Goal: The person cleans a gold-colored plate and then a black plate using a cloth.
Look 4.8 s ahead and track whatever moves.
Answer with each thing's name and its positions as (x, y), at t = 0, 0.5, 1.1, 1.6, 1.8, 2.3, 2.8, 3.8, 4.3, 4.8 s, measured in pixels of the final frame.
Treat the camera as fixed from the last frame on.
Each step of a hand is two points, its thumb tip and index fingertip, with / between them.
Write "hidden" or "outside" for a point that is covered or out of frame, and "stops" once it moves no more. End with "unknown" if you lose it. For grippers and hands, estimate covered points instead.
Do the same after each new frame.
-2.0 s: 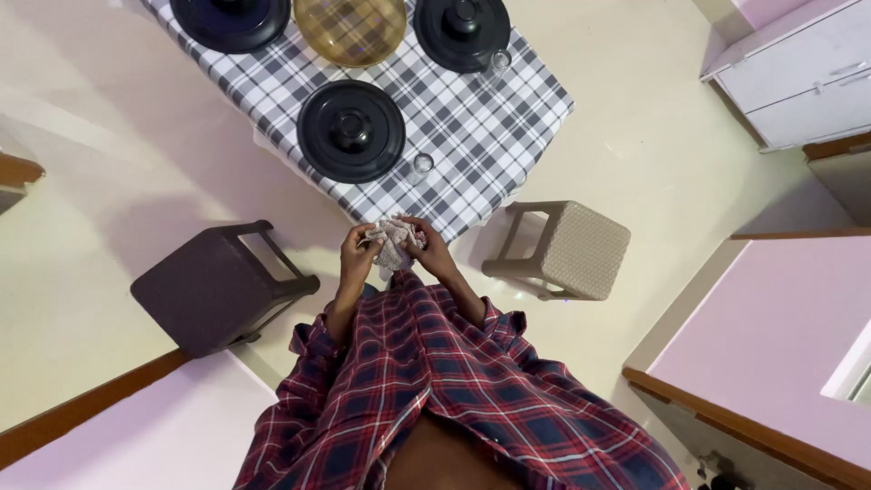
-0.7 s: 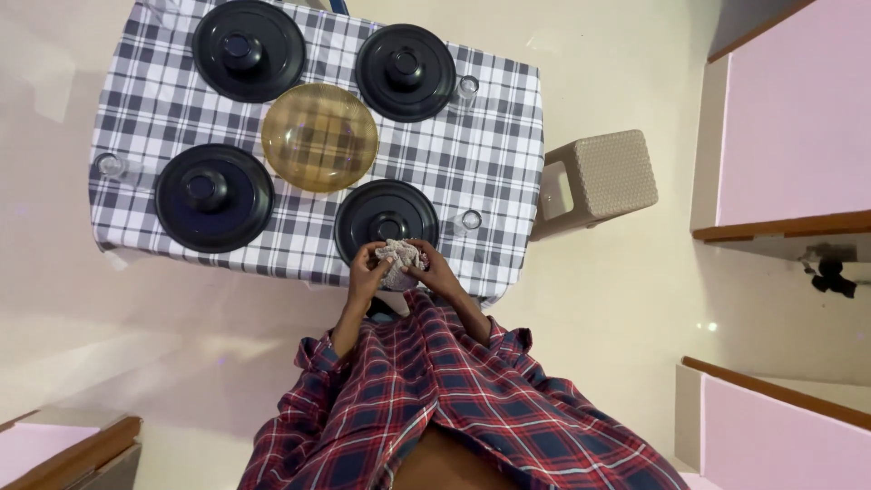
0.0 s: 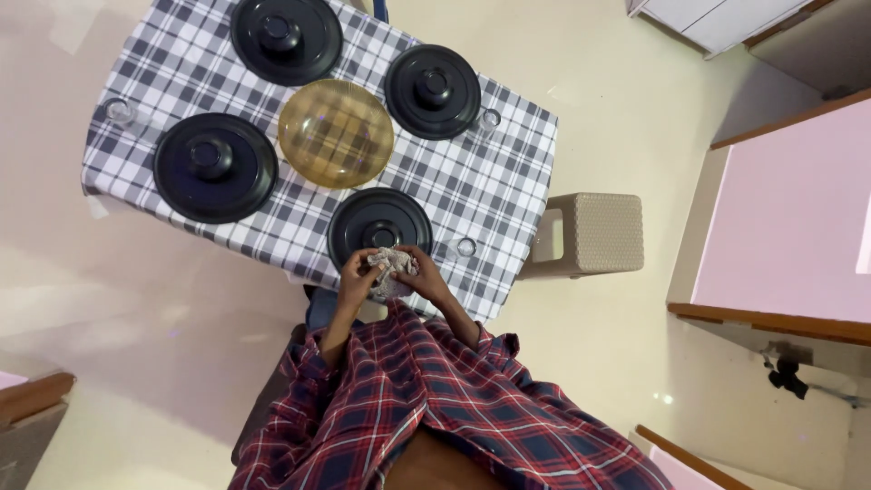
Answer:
translucent gold-colored plate: (336, 133) (336, 133) (362, 89) (374, 114) (381, 137) (375, 157) (394, 185) (378, 170) (373, 162) (371, 162)
crumpled patterned cloth: (389, 269) (379, 224) (388, 200) (392, 206) (400, 194) (361, 186) (351, 192) (350, 207) (340, 205) (340, 207)
left hand: (382, 266)/(377, 253) (346, 193)/(326, 189) (359, 121)/(355, 123) (355, 157)/(346, 130) (349, 178)/(341, 152) (330, 197)/(332, 167) (347, 208)/(355, 189) (351, 175)/(340, 146) (333, 167)/(334, 152) (323, 149)/(349, 165)
right hand: (392, 274)/(395, 249) (379, 227)/(392, 211) (386, 202)/(402, 189) (391, 207)/(407, 193) (398, 198)/(422, 180) (360, 214)/(368, 187) (349, 211)/(360, 181) (345, 218)/(349, 189) (342, 222)/(337, 195) (346, 226)/(338, 200)

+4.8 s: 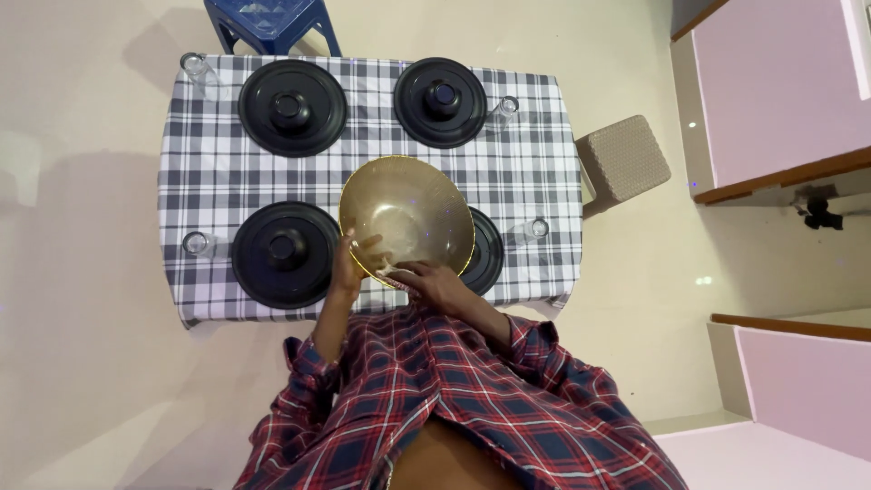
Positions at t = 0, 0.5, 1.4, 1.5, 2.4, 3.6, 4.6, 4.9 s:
left hand: (349, 229)/(374, 229) (339, 232)/(360, 222) (350, 239)/(352, 220) (376, 249)/(354, 230) (343, 241)/(350, 231) (360, 242)/(345, 228) (373, 249)/(356, 228) (358, 242)/(352, 227)

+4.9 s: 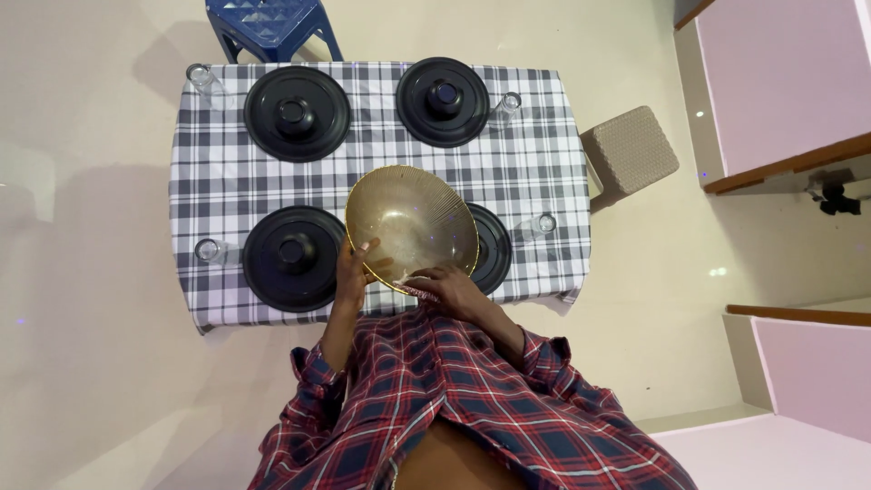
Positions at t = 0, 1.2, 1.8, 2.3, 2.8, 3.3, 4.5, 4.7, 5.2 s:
translucent gold-colored plate: (411, 230) (418, 231) (419, 224) (415, 226) (418, 231) (419, 233) (430, 243) (444, 248) (430, 243)
crumpled patterned cloth: (415, 286) (412, 281) (409, 274) (413, 282) (407, 283) (400, 283) (399, 277) (401, 240) (401, 274)
left hand: (365, 244)/(359, 230) (390, 262)/(360, 237) (395, 258)/(368, 237) (372, 248)/(367, 231) (373, 252)/(365, 232) (374, 255)/(369, 237) (387, 256)/(376, 230) (395, 261)/(390, 236) (390, 262)/(376, 237)
right hand: (422, 303)/(405, 281) (416, 298)/(404, 274) (415, 290)/(401, 268) (424, 295)/(404, 278) (404, 313)/(395, 272) (413, 284)/(396, 274) (404, 294)/(394, 276) (404, 255)/(396, 237) (408, 291)/(392, 277)

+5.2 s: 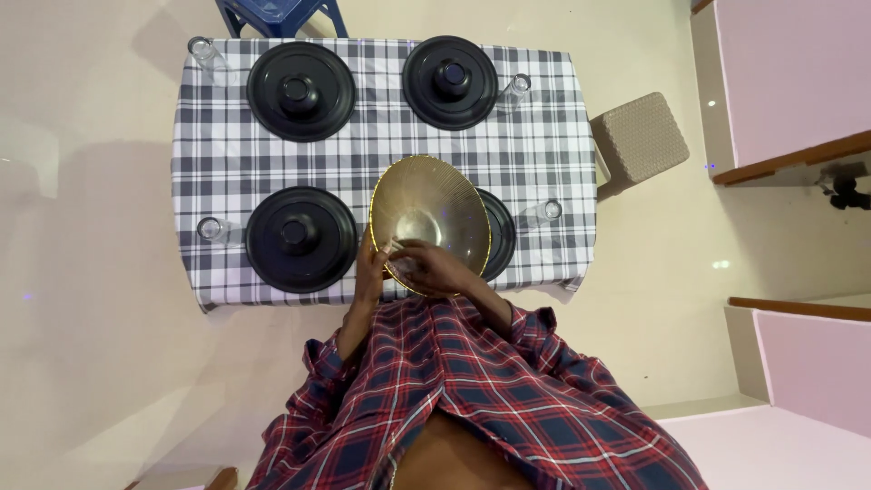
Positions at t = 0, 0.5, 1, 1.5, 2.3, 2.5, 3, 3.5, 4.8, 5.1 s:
translucent gold-colored plate: (430, 226) (434, 216) (449, 225) (433, 213) (437, 218) (423, 218) (424, 218) (439, 223) (425, 217) (425, 219)
crumpled patterned cloth: (400, 257) (435, 227) (408, 231) (432, 231) (409, 255) (432, 246) (402, 259) (400, 247) (402, 259) (403, 261)
left hand: (389, 244)/(375, 219) (397, 241)/(376, 210) (407, 248)/(391, 215) (395, 242)/(373, 210) (391, 240)/(379, 211) (378, 242)/(362, 214) (378, 243)/(366, 218) (393, 243)/(384, 218) (387, 247)/(368, 217) (384, 245)/(372, 220)
right hand: (407, 275)/(391, 260) (433, 245)/(432, 218) (413, 255)/(400, 231) (434, 252)/(426, 228) (418, 275)/(404, 255) (437, 267)/(425, 245) (410, 280)/(395, 260) (400, 264)/(393, 237) (403, 277)/(394, 255) (400, 278)/(391, 257)

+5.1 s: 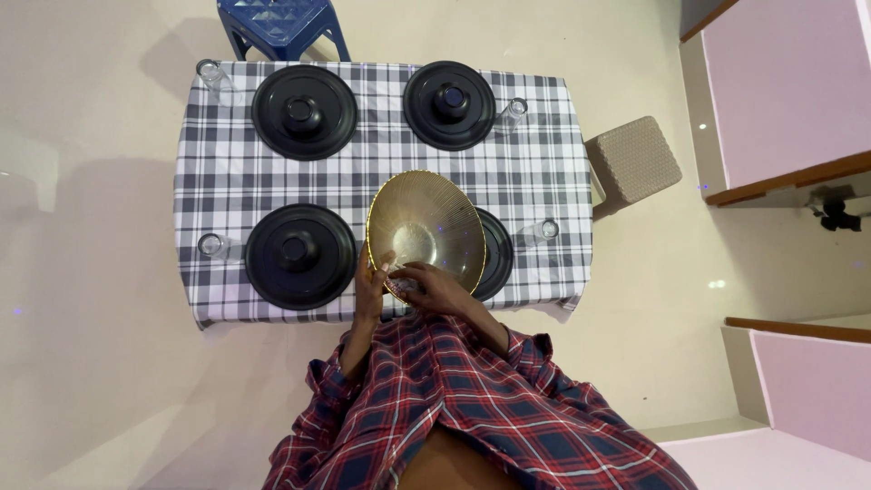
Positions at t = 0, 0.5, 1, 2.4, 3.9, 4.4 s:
translucent gold-colored plate: (426, 240) (427, 240) (427, 243) (432, 251) (431, 270) (427, 270)
crumpled patterned cloth: (404, 280) (404, 279) (404, 281) (412, 292) (413, 312) (410, 307)
left hand: (386, 264)/(375, 240) (386, 265)/(373, 240) (387, 266)/(374, 241) (395, 277)/(379, 252) (395, 297)/(380, 272) (391, 298)/(374, 274)
right hand: (401, 297)/(392, 276) (402, 298)/(393, 277) (403, 298)/(394, 276) (413, 308)/(402, 287) (415, 328)/(402, 306) (419, 324)/(407, 304)

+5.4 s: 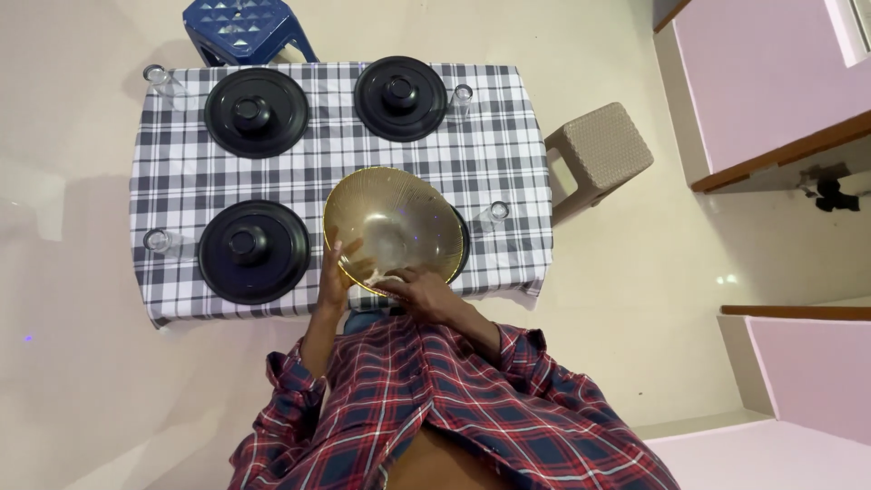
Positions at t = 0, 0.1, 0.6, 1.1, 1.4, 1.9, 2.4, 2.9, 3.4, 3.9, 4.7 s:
translucent gold-colored plate: (393, 233) (396, 231) (383, 234) (365, 244) (372, 231) (374, 218) (373, 223) (368, 242) (390, 235) (376, 252) (394, 248)
crumpled patterned cloth: (384, 284) (380, 273) (380, 287) (377, 299) (372, 282) (377, 272) (374, 274) (388, 300) (451, 247) (461, 246) (387, 248)
left hand: (337, 245)/(333, 229) (355, 256)/(340, 236) (321, 257)/(329, 238) (300, 267)/(323, 247) (351, 273)/(327, 252) (362, 269)/(328, 247) (332, 265)/(321, 240) (305, 269)/(310, 243) (317, 261)/(314, 258) (299, 283)/(323, 262) (354, 262)/(378, 269)
right hand: (395, 301)/(375, 283) (390, 290)/(375, 272) (388, 302)/(368, 287) (398, 319)/(365, 302) (375, 297)/(358, 278) (384, 291)/(362, 272) (391, 293)/(366, 278) (404, 316)/(374, 304) (441, 261)/(434, 238) (452, 250)/(447, 240) (373, 279)/(367, 263)

